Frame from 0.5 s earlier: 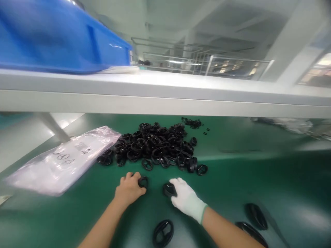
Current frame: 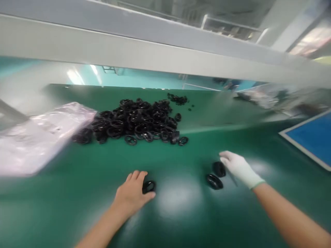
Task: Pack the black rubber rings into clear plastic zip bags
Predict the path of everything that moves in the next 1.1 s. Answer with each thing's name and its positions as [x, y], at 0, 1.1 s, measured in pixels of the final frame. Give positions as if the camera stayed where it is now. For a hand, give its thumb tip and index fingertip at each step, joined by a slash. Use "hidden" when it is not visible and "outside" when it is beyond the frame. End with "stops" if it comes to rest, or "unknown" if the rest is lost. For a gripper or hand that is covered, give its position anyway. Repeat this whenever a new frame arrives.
left hand: [149, 189]/[146, 173] [167, 129]/[165, 116]
right hand: [222, 156]/[218, 153] [179, 115]/[181, 111]

